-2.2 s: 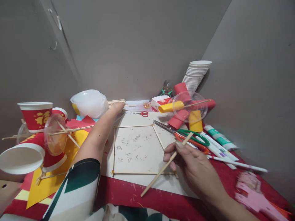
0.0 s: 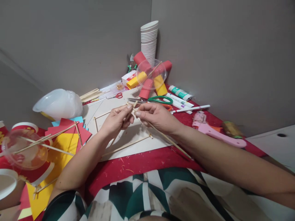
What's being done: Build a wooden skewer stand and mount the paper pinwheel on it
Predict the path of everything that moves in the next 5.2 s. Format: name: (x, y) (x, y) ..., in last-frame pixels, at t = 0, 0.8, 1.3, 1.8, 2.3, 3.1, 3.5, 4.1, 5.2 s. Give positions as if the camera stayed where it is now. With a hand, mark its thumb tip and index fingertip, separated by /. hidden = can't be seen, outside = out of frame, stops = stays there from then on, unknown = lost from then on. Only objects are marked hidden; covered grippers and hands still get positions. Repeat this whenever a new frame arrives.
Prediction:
wooden stick: (161, 133) (159, 136) (153, 137) (160, 130) (158, 128) (158, 128) (155, 127) (151, 124) (117, 100)
wooden stick: (119, 128) (123, 124) (120, 123) (121, 125) (119, 121) (121, 124) (121, 122) (120, 120) (101, 115)
left hand: (135, 104)/(128, 117) (136, 108)/(131, 126) (134, 107)/(131, 124) (135, 106)/(133, 120) (137, 107)/(130, 120) (133, 103)/(133, 114) (135, 110)/(131, 117) (136, 105)/(132, 114) (102, 91)/(104, 96)
right hand: (132, 114)/(139, 118) (130, 119)/(133, 112) (130, 124)/(133, 113) (133, 116)/(135, 107) (133, 116)/(134, 107) (134, 114)/(132, 107) (133, 115)/(131, 108) (132, 115)/(133, 108) unknown

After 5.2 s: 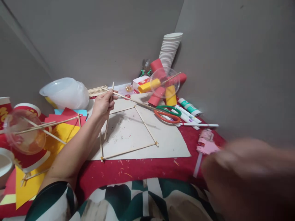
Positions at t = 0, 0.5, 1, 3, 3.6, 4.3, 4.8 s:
wooden stick: (129, 99) (125, 94) (120, 92) (127, 98) (121, 96) (122, 96) (120, 98)
wooden stick: (109, 110) (109, 109) (107, 106) (113, 111) (109, 102) (109, 101) (108, 103)
left hand: (117, 86)/(117, 93) (112, 84)/(114, 91) (113, 81)/(116, 91) (122, 89)/(120, 95) (118, 84)/(118, 91) (116, 85)/(118, 92) (115, 88)/(116, 95)

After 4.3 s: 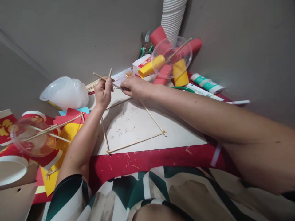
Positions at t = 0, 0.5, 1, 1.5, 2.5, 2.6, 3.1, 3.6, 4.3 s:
wooden stick: (119, 87) (117, 90) (123, 90) (121, 85) (137, 118) (139, 120) (139, 118) (142, 116) (141, 114)
wooden stick: (106, 95) (104, 98) (110, 99) (107, 94) (116, 128) (117, 130) (119, 130) (123, 123) (121, 120)
left hand: (109, 76)/(113, 84) (108, 80)/(112, 88) (113, 82)/(117, 89) (112, 76)/(118, 80) (128, 105)/(133, 107) (132, 109)/(135, 107) (132, 115)/(126, 111) (133, 109)/(129, 111) (130, 107)/(125, 109)
right hand: (124, 92)/(123, 94) (127, 94)/(126, 95) (134, 95)/(133, 97) (127, 93)/(129, 94) (145, 127)/(142, 132) (147, 128)/(144, 133) (150, 128)/(140, 128) (152, 126)/(143, 125) (190, 118)/(176, 108)

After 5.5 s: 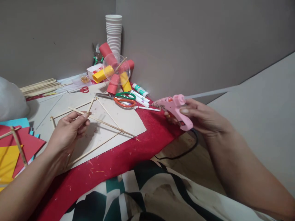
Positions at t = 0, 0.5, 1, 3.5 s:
wooden stick: (102, 122) (104, 128) (103, 126) (105, 128)
wooden stick: (79, 134) (81, 135) (88, 131) (90, 134)
pink hot glue gun: (175, 109) (159, 107) (121, 116) (126, 125)
left hand: (93, 116)/(88, 118) (94, 117)/(93, 120) (95, 124)/(94, 120) (98, 127)/(95, 120)
right hand: (175, 111)/(171, 105) (147, 115)/(141, 119) (116, 127)/(105, 121) (119, 135)/(113, 133)

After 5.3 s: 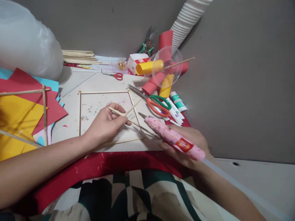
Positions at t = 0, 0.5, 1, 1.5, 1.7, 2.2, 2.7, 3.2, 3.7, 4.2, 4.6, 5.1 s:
wooden stick: (135, 123) (134, 125) (133, 123) (134, 121) (136, 123) (135, 124) (144, 122) (142, 123) (142, 123) (141, 124) (139, 124) (138, 125)
pink hot glue gun: hidden (157, 136) (178, 131) (185, 129) (183, 127) (189, 137) stops
left hand: (128, 120)/(125, 113) (129, 122)/(127, 114) (126, 120)/(125, 112) (129, 118)/(125, 110) (129, 119)/(125, 111) (128, 122)/(126, 113) (130, 120)/(125, 114) (130, 120)/(124, 116) (131, 120)/(124, 119) (132, 119)/(124, 120) (133, 106)/(127, 120) (131, 109)/(127, 122)

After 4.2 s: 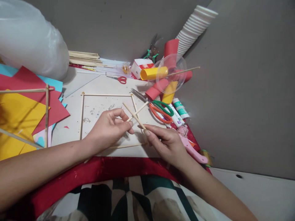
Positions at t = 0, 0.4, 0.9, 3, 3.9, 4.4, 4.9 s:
wooden stick: (145, 130) (143, 129) (142, 131) (144, 126) (144, 129) (143, 130) (142, 140)
wooden stick: (118, 131) (118, 133) (120, 131) (131, 133) (123, 131) (122, 133) (119, 133)
left hand: (136, 124)/(128, 125) (139, 111)/(131, 125) (135, 114)/(131, 127) (146, 121)/(138, 133) (143, 122)/(136, 122) (142, 120)/(134, 132) (139, 120)/(129, 130)
right hand: (146, 133)/(136, 129) (144, 133)/(134, 131) (144, 135)/(136, 137) (143, 131)/(147, 139) (142, 131)/(145, 144) (141, 132)/(147, 147) (138, 139)/(137, 140)

